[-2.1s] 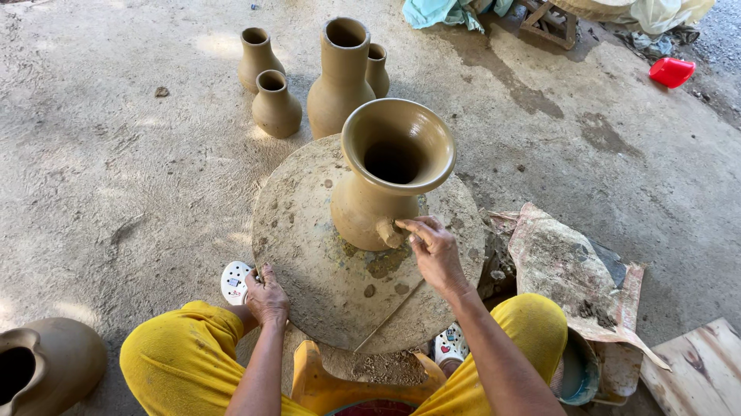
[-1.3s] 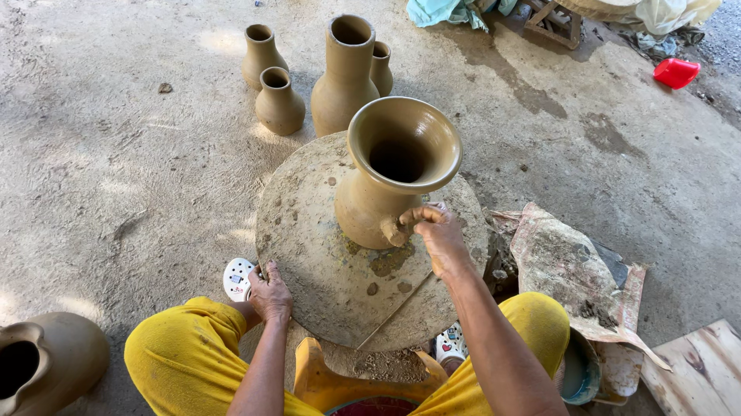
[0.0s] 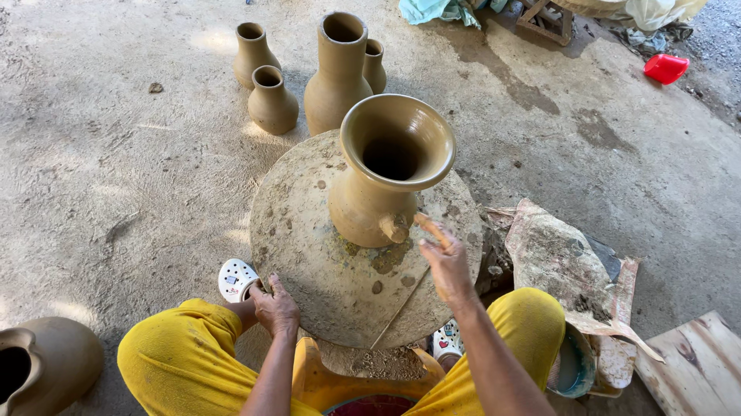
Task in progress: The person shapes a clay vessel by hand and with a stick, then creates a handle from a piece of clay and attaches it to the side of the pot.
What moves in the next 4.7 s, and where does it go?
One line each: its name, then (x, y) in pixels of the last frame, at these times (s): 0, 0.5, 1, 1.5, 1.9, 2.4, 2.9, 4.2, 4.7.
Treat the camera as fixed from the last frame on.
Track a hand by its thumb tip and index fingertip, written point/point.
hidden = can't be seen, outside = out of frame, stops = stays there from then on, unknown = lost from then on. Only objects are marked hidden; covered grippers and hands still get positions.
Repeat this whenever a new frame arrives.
left hand: (271, 275)/(256, 282) (282, 287)/(264, 294) (285, 289)/(266, 296) (281, 283)/(261, 291) (286, 289)/(268, 295) (262, 247)/(240, 249) (276, 267)/(256, 271) (273, 270)/(257, 282) (274, 272)/(257, 282)
right hand: (420, 242)/(420, 219) (405, 223)/(410, 215) (416, 218)/(415, 210) (474, 245)/(475, 250) (474, 236)/(474, 239) (401, 239)/(421, 206) (410, 230)/(418, 212) (440, 204)/(418, 195) (437, 224)/(447, 205)

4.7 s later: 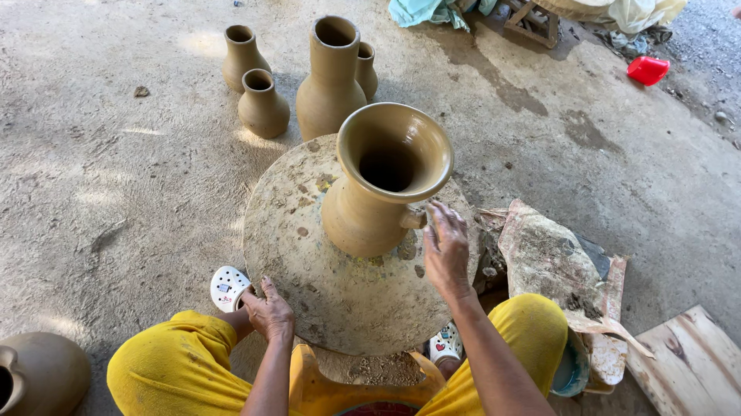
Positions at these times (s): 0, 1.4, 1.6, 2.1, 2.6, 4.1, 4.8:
left hand: (265, 278)/(248, 289) (283, 271)/(240, 266) (327, 233)/(302, 217) (346, 215)/(329, 193) (351, 216)/(332, 193) (295, 286)/(264, 263) (264, 280)/(236, 288)
right hand: (430, 227)/(440, 207) (457, 194)/(443, 187) (441, 196)/(432, 186) (440, 182)/(432, 175) (453, 183)/(434, 178) (538, 356)/(547, 352) (579, 252)/(579, 250)

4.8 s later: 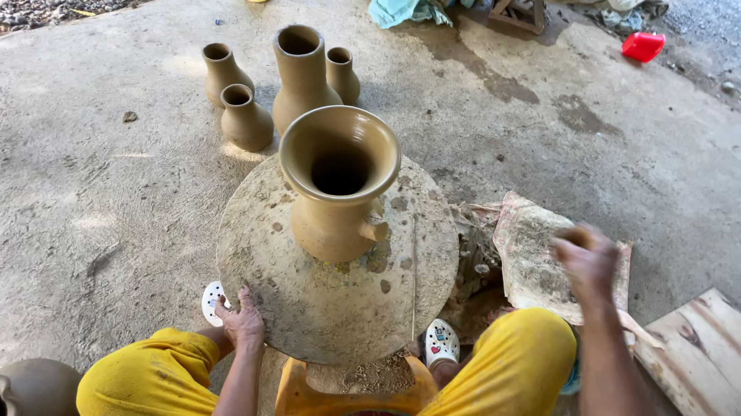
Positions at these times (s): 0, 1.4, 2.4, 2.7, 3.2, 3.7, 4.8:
right hand: (557, 241)/(557, 240) (362, 232)/(361, 226) (375, 224)/(376, 220) (371, 220)/(382, 209) (372, 224)/(383, 201) (391, 204)/(384, 196) (398, 217)/(391, 209)

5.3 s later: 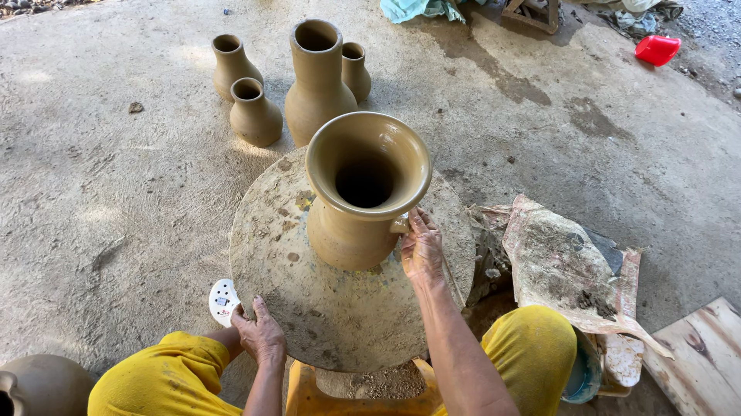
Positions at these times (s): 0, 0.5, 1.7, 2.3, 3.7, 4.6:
left hand: (257, 298)/(236, 308) (256, 297)/(238, 307) (254, 296)/(238, 306) (253, 293)/(232, 304) (253, 294)/(235, 305) (242, 273)/(207, 277)
right hand: (415, 213)/(411, 210) (406, 215)/(408, 206) (439, 196)/(421, 183) (418, 191)/(403, 197) (424, 200)/(418, 228) (415, 257)/(420, 228)

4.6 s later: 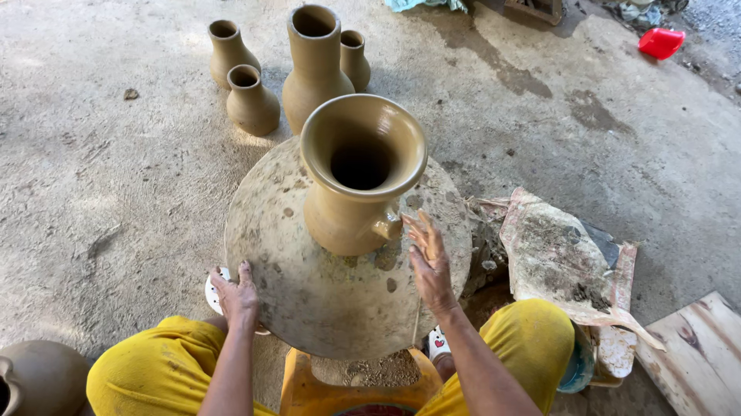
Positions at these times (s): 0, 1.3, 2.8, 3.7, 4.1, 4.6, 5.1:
round pottery wheel: (347, 245) (350, 246) (328, 247) (329, 264) (354, 263) (349, 246) (343, 254)
clay vase with flared rim: (358, 183) (363, 182) (296, 202) (296, 202) (361, 197) (360, 186) (361, 193)
lump of clay: hidden hidden hidden (467, 288) (583, 242) (410, 271) (417, 273)
left hand: (244, 263)/(210, 267) (243, 265)/(217, 272) (238, 237)/(214, 246) (241, 283)/(216, 294) (287, 333)/(286, 335) (315, 349)/(302, 345) (329, 337)/(321, 323)
right hand: (415, 249)/(420, 220) (367, 251)/(413, 201) (469, 276)/(475, 237) (465, 296)/(464, 287) (563, 248)/(571, 230) (421, 279)/(417, 259) (427, 280)/(421, 264)

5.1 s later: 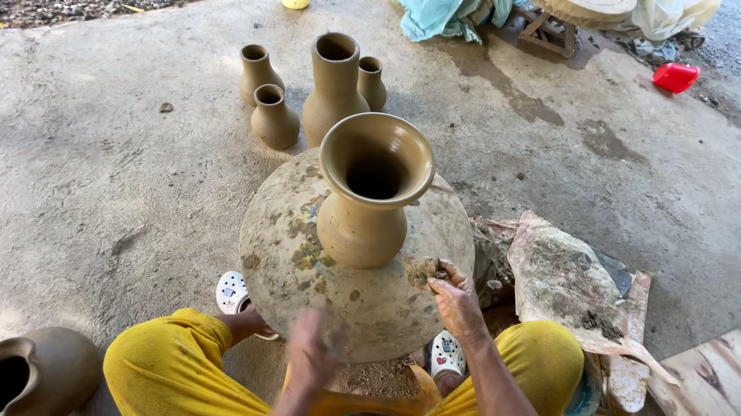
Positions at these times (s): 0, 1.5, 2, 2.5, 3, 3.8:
thin wooden stick: (442, 190) hidden hidden (531, 223) (460, 244) (331, 268)
lump of clay: (424, 272) (294, 313) (291, 307) (275, 278) (307, 273) (298, 299)
left hand: (340, 327)/(333, 315) (305, 310)/(286, 300) (304, 305)/(279, 293) (305, 277)/(263, 260) (320, 283)/(290, 251) (318, 300)/(280, 283)
right hand: (434, 278)/(428, 263) (430, 189)/(430, 179) (446, 189)/(445, 180) (540, 217)/(529, 212) (443, 240)/(452, 220) (338, 277)/(341, 270)

